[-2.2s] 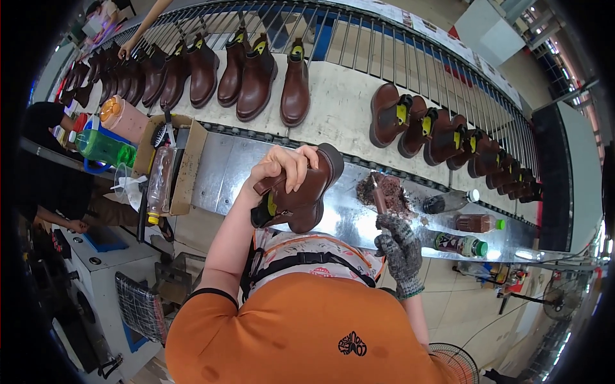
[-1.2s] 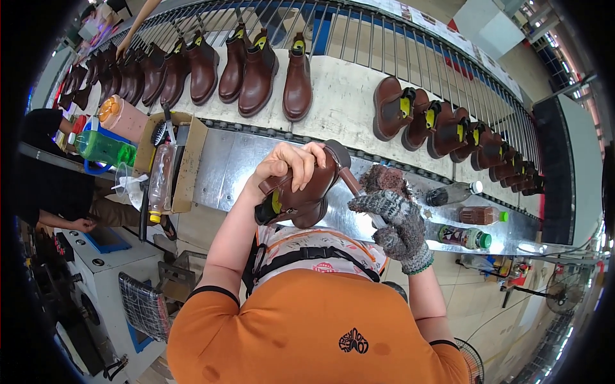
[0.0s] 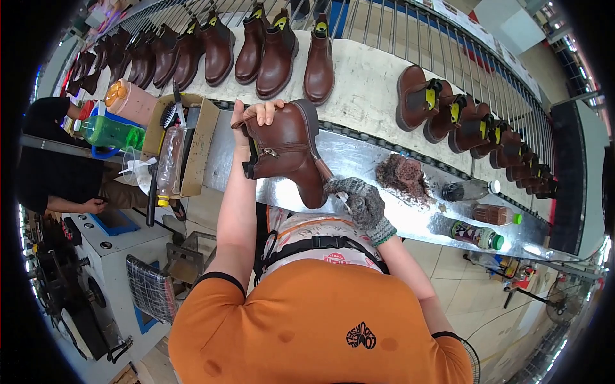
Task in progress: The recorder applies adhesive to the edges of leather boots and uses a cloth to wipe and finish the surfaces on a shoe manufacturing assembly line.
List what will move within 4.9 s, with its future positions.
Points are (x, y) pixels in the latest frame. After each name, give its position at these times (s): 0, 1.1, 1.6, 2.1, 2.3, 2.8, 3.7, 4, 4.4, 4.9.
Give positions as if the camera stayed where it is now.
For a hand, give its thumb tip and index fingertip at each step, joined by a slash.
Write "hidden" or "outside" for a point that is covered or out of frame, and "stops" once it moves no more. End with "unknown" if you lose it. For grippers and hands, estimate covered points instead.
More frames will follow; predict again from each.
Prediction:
brown leather ankle boot: (288, 152) (304, 144) (303, 147) (310, 169) (320, 173) (331, 175) (331, 174) (331, 174) (330, 174) (336, 172)
brown adhesive syringe: (328, 177) (355, 195) (371, 190) (370, 186) (366, 187) (369, 216) (384, 207) (367, 201) (364, 199) (374, 218)
left hand: (236, 99)/(258, 127) (267, 87)/(284, 88) (268, 111)/(258, 103) (288, 170)/(259, 151) (300, 191)/(279, 166) (325, 201)/(318, 183) (326, 202)/(318, 188) (326, 203)/(317, 190) (328, 202)/(318, 190) (327, 185)/(321, 175)
right hand: (346, 197)/(333, 187) (390, 191)/(360, 194) (402, 187)/(375, 190) (382, 188)/(370, 187) (375, 195)/(366, 189) (382, 234)/(375, 230) (385, 231)/(387, 218) (369, 233)/(367, 214) (370, 228)/(365, 213) (377, 255)/(373, 240)

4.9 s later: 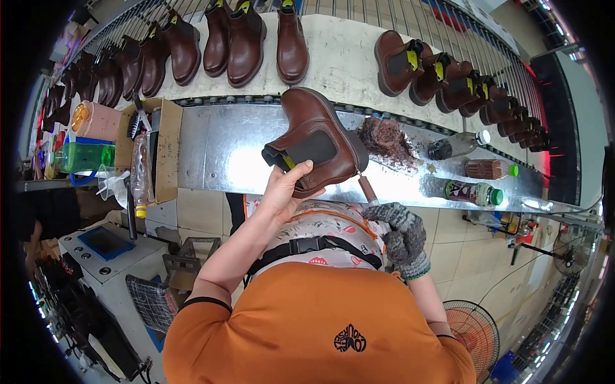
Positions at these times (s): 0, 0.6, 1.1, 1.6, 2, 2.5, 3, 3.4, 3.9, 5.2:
brown leather ankle boot: (318, 146) (313, 138) (277, 136) (279, 125) (302, 132) (287, 136) (290, 139) (291, 129) (290, 127) (299, 126)
brown adhesive syringe: (368, 189) (411, 161) (401, 166) stops
white cloth: hidden hidden hidden hidden hidden hidden (156, 166) (138, 144) (212, 123) (227, 140)
left hand: (310, 161)/(303, 152) (298, 159)/(300, 149) (242, 123)/(250, 97) (166, 147)/(163, 151) (155, 156)/(158, 145) (159, 154)/(160, 152) (142, 141)/(141, 145) (106, 135)/(110, 137) (211, 124)/(205, 125) (255, 122)/(251, 117)
right hand: (378, 231)/(371, 214) (406, 183)/(419, 165) (319, 159)/(336, 112) (274, 121)/(290, 95) (304, 123)/(317, 108) (287, 136)/(301, 108) (290, 136)/(302, 111) (290, 124)/(304, 108) (289, 123)/(305, 109) (303, 109)/(313, 104)

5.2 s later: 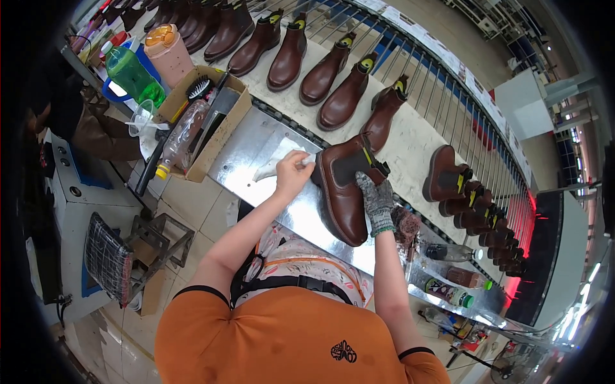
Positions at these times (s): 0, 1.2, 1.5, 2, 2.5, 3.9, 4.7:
brown leather ankle boot: (346, 186) (346, 185) (347, 185) (348, 185) (347, 186) (346, 188) (296, 197)
white cloth: (279, 161) (292, 147) (292, 150) (288, 181) (314, 203) (163, 94) (176, 100)
left hand: (312, 161)/(311, 156) (312, 176)/(319, 176) (313, 183)/(320, 182) (313, 204)/(310, 203) (310, 205)/(311, 202) (189, 87)/(189, 81) (311, 207)/(338, 152)
right hand: (359, 176)/(365, 174) (355, 176)/(364, 171) (354, 176)/(363, 172) (360, 174)/(365, 171) (361, 175)/(366, 174) (355, 176)/(363, 169) (319, 199)/(318, 171)

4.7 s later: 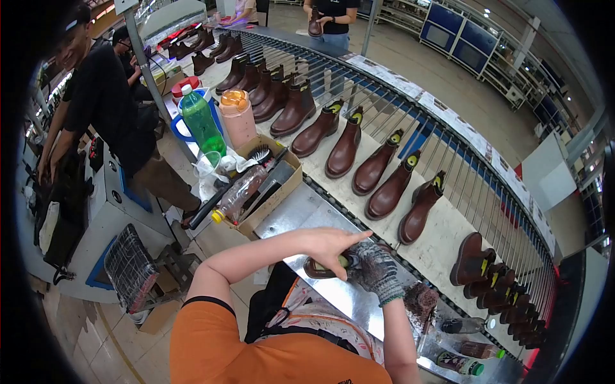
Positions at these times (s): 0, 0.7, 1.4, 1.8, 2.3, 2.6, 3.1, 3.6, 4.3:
brown leather ankle boot: (329, 266) (345, 269) (350, 275) (349, 273) (346, 272) (402, 241) (440, 225) (450, 235) (451, 233)
brown adhesive syringe: hidden (429, 326) (429, 326) (427, 336) (405, 337) (413, 328) (408, 325) (413, 332) (412, 329)
left hand: (341, 275)/(370, 231) (332, 276)/(331, 263) (342, 286)/(338, 277) (337, 284)/(333, 278) (335, 285)/(332, 278) (388, 259)/(391, 243) (449, 230)/(441, 211) (436, 267)/(439, 239) (333, 203)/(328, 208)
right hand: (348, 271)/(351, 247) (404, 340)/(421, 332) (414, 336)/(428, 327) (418, 337)/(430, 331) (391, 336)/(408, 328) (398, 326)/(411, 325) (392, 323)/(404, 320) (398, 329)/(408, 327) (401, 328)/(412, 326)

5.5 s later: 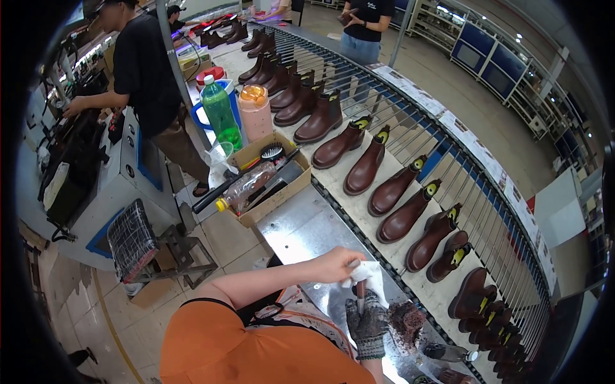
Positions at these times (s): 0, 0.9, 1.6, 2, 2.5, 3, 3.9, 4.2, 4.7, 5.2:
brown leather ankle boot: (449, 257) (449, 257) (449, 257) (449, 257) (457, 260) (459, 273) stops
brown leather ankle boot: (431, 239) (431, 239) (431, 239) (431, 239) (431, 239) (434, 237) (363, 276) (348, 278) (349, 276) (357, 282)
brown adhesive syringe: (360, 296) (373, 313) (423, 356) (396, 354) (388, 348) (386, 352) (403, 351) (405, 355) (393, 347) (412, 323)
white cloth: (369, 277) (366, 304) (241, 147) (253, 154) stops
left hand: (357, 274)/(367, 268) (352, 301)/(361, 295) (250, 145)/(250, 152) (404, 225)/(413, 206) (460, 273)/(453, 251) (455, 263)/(447, 230) (374, 283)/(381, 257) (370, 269)/(367, 244) (397, 230)/(383, 260) (361, 265)/(356, 278)
right hand: (348, 303)/(362, 291) (375, 326)/(375, 312) (409, 354)/(414, 348) (387, 350)/(399, 351) (377, 343)/(394, 342) (377, 345)/(391, 345) (387, 344)/(407, 343) (382, 348)/(401, 344) (383, 352)/(400, 349) (402, 351)/(410, 338)

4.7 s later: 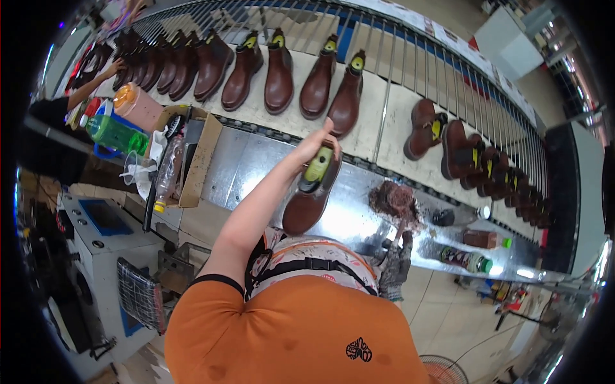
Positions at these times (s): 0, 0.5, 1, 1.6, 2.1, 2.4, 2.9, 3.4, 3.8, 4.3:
brown leather ankle boot: (312, 190) (315, 195) (316, 199) (314, 198) (294, 178) (287, 169) (283, 162) (291, 164) (297, 164) (296, 168)
brown adhesive syringe: (400, 236) (399, 208) (368, 202) (366, 199) (333, 183) (322, 180) (329, 198) (338, 207) (346, 211) (362, 207)
left hand: (327, 119)/(332, 157) (290, 181)/(303, 195) (297, 192)/(308, 203) (294, 190)/(306, 201) (248, 128)/(273, 160) (240, 114)/(262, 141) (237, 108)/(256, 126) (242, 104)/(266, 117) (266, 111)/(270, 110) (275, 135)/(263, 128)
right hand: (392, 247)/(408, 234) (406, 243)/(407, 223) (371, 257)/(374, 225) (376, 255)/(374, 226) (347, 217)/(340, 204) (337, 211)/(328, 199) (345, 208)/(333, 208) (348, 217)/(339, 212) (387, 206)/(352, 210) (396, 210)/(375, 206)

